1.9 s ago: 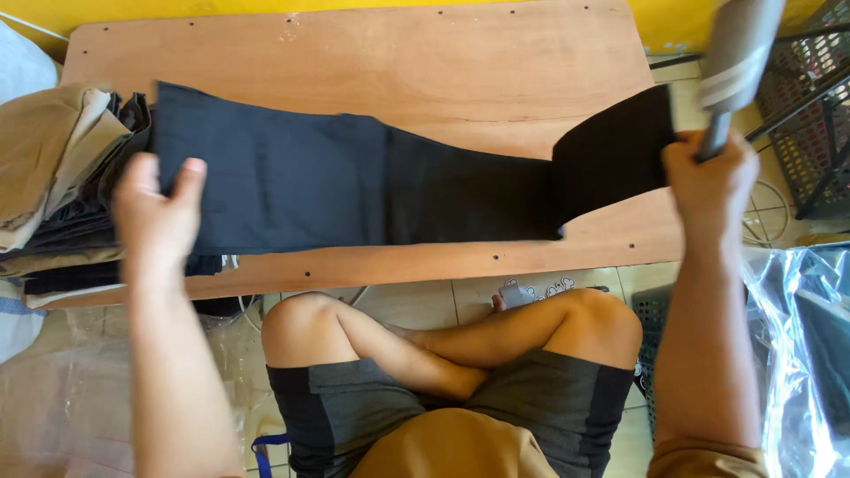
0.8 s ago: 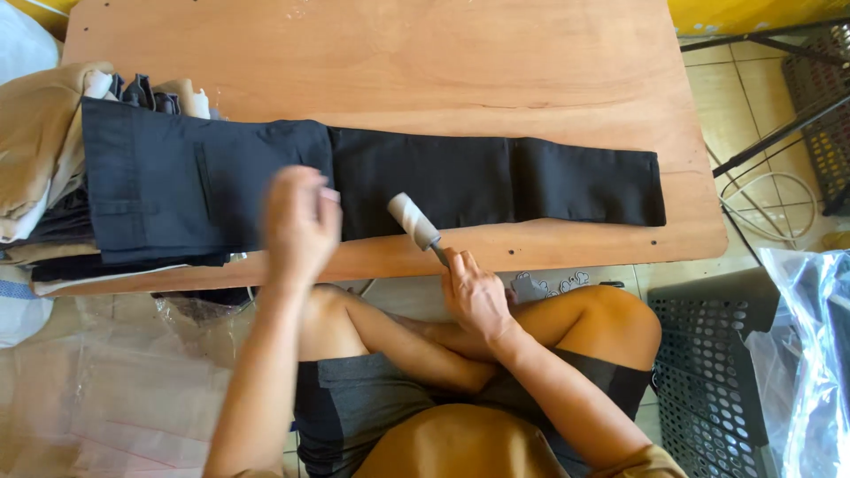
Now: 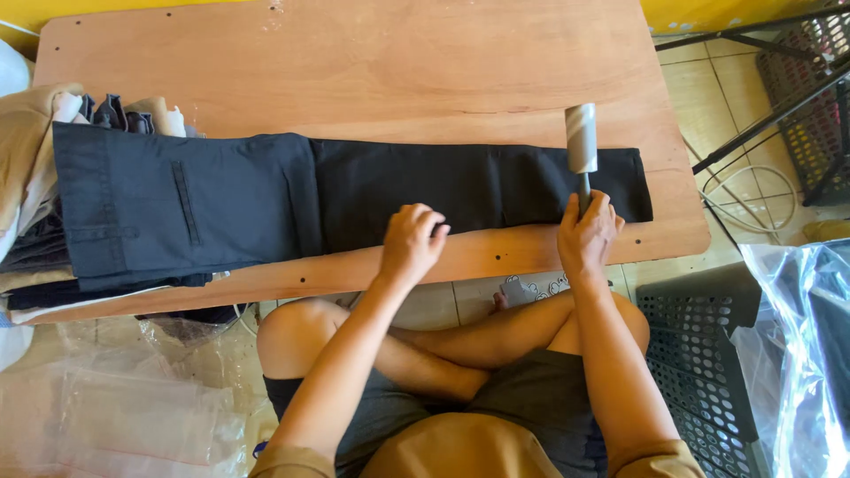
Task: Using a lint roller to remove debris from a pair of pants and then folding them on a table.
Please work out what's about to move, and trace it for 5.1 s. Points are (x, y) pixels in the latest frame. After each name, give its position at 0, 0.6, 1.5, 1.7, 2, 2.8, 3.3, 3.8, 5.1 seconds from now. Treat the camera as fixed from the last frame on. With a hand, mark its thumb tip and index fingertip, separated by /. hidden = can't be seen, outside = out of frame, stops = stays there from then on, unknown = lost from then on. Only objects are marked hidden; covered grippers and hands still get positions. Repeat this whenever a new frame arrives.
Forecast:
lint roller: (582, 150) (575, 139) (572, 142) (574, 139) (573, 140) (665, 144) (677, 133) (401, 222) (559, 183)
left hand: (443, 225)/(439, 219) (463, 224)/(459, 216) (469, 207)/(467, 208) (485, 242)/(477, 258) (510, 239)/(494, 210) (470, 247)/(465, 220) (460, 252)/(458, 229) (359, 225)/(350, 208) (357, 227)/(348, 209)
right hand: (573, 193)/(586, 194) (567, 180)/(579, 184) (566, 182)/(578, 185) (568, 181)/(580, 184) (567, 182)/(580, 184) (630, 194)/(645, 199) (645, 175)/(671, 185) (444, 266)/(432, 239) (584, 232)/(586, 219)

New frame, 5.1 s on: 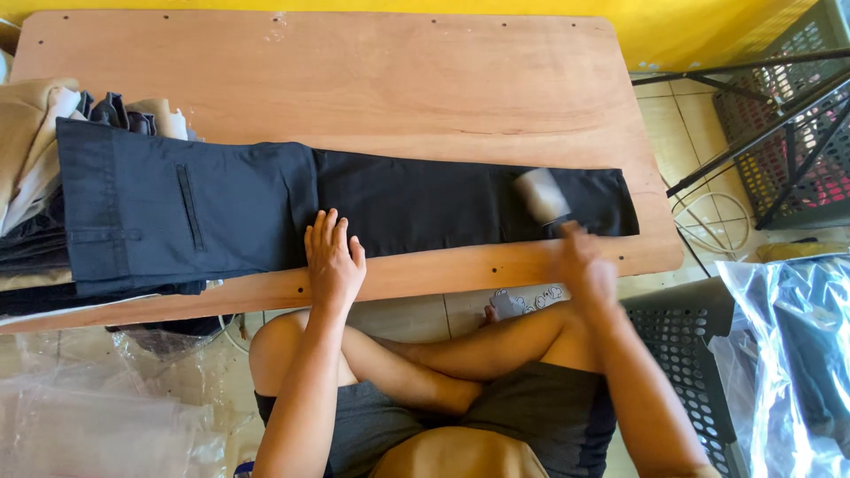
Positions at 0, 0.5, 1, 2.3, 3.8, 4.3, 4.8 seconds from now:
lint roller: (546, 202) (501, 224) (514, 203) (626, 164) (625, 157) (660, 171) (636, 152)
left hand: (354, 239)/(345, 221) (352, 238)/(343, 220) (346, 239)/(342, 224) (473, 239)/(472, 224) (507, 241)/(480, 219) (500, 230)/(501, 210) (432, 180)/(432, 167)
right hand: (570, 248)/(571, 236) (541, 263)/(545, 253) (528, 248)/(540, 237) (602, 199)/(603, 205) (604, 195)/(603, 201) (628, 201)/(615, 210) (604, 198)/(621, 204)

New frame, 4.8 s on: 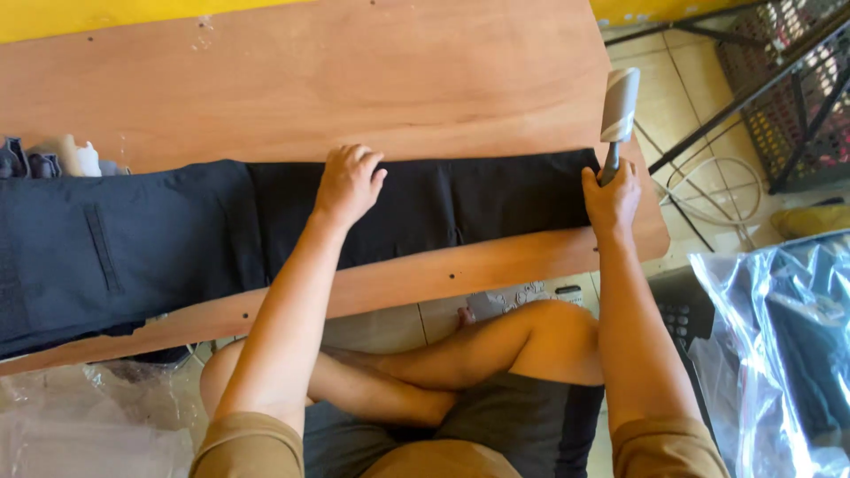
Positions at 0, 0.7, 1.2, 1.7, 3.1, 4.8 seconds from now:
black pants: (295, 219) (290, 220) (290, 220) (298, 218) (425, 209) (434, 195)
lint roller: (618, 117) (618, 114) (561, 127) (629, 152) hidden hidden
left hand: (383, 174)/(382, 159) (387, 167)/(382, 167) (382, 167)/(374, 155) (287, 239)/(272, 222) (126, 240)/(119, 261) (264, 288)/(255, 280)
right hand: (585, 174)/(604, 179) (595, 165)/(608, 172) (550, 178)/(565, 181) (610, 191)/(638, 202) (775, 95)/(783, 95) (813, 66)/(820, 79)

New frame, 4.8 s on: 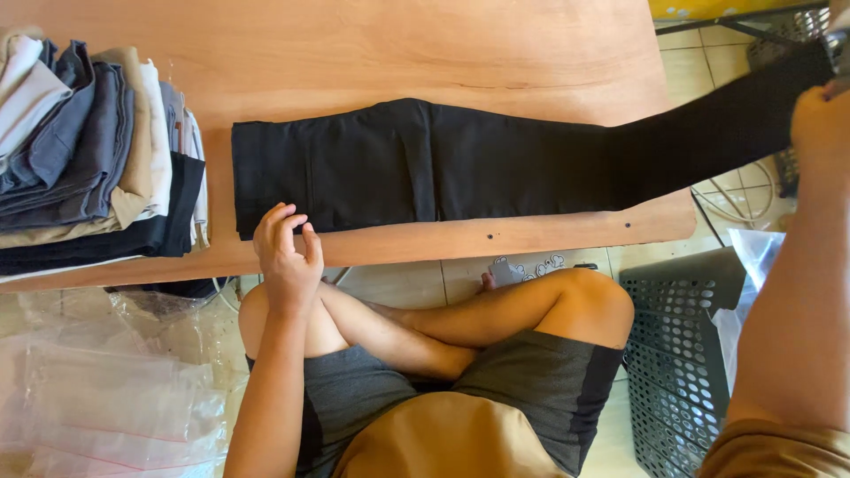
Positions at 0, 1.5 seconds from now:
right hand: (828, 83)/(833, 96) (498, 280)/(509, 276)

